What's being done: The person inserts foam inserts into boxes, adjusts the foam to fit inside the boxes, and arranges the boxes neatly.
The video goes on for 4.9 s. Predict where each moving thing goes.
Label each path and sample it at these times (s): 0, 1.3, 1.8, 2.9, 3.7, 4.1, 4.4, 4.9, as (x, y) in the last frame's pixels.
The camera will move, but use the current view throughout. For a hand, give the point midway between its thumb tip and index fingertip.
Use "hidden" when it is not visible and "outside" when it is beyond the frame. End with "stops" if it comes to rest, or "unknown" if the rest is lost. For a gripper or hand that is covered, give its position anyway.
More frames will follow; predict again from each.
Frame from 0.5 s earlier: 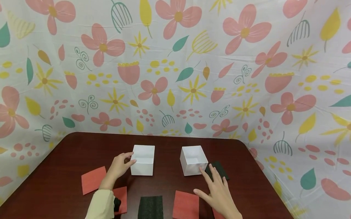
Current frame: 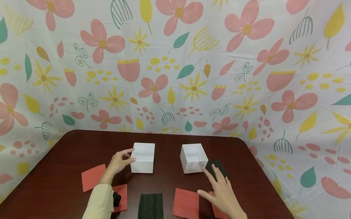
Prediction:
right hand: (206, 179) (220, 183) (223, 178) (223, 175) (225, 175) (229, 172) (234, 172) (237, 170)

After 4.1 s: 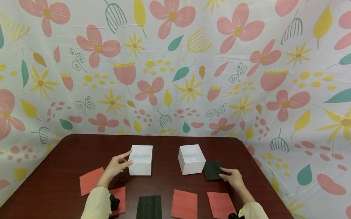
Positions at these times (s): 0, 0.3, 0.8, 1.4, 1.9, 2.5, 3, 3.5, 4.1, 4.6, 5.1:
dark green foam square: (214, 170) (216, 171) (220, 166) (220, 160) (209, 154) (193, 150) (177, 148) (165, 146) (154, 147) (146, 147) (142, 149)
right hand: (226, 172) (231, 172) (235, 170) (235, 164) (224, 157) (209, 151) (192, 149) (180, 147) (169, 147) (161, 147) (157, 149)

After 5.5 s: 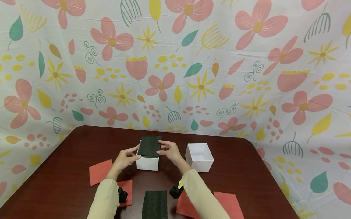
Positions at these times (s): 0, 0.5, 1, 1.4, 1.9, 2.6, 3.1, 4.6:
right hand: (163, 146) (162, 147) (162, 148) (162, 148) (162, 148) (159, 146) (150, 156) (147, 158)

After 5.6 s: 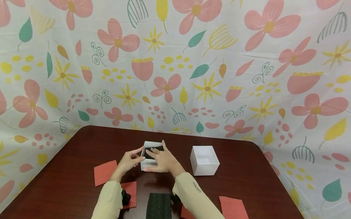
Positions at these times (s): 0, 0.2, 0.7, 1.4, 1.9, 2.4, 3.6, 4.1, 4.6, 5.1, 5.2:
right hand: (151, 159) (152, 159) (156, 160) (166, 167) (178, 173) (190, 180) (222, 196) (232, 206) (237, 212) stops

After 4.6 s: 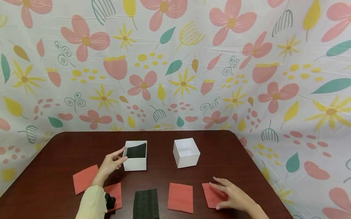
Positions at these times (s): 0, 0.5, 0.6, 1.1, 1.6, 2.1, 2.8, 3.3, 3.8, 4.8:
red foam square: (216, 196) (216, 196) (216, 196) (215, 195) (216, 189) (207, 183) (192, 177) (178, 171) (167, 160) (146, 147)
right hand: (218, 195) (219, 197) (218, 197) (218, 197) (222, 183) (219, 178) (207, 172) (192, 166) (182, 157) (162, 142)

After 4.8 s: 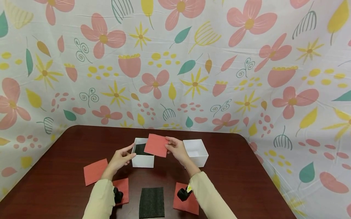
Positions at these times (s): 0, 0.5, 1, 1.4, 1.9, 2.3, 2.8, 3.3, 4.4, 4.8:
red foam square: (156, 145) (150, 143) (146, 143) (145, 145) (144, 146) (143, 147) stops
right hand: (171, 142) (163, 139) (158, 138) (156, 140) (156, 144) (146, 152) (144, 157) (149, 157) (148, 153) (149, 153)

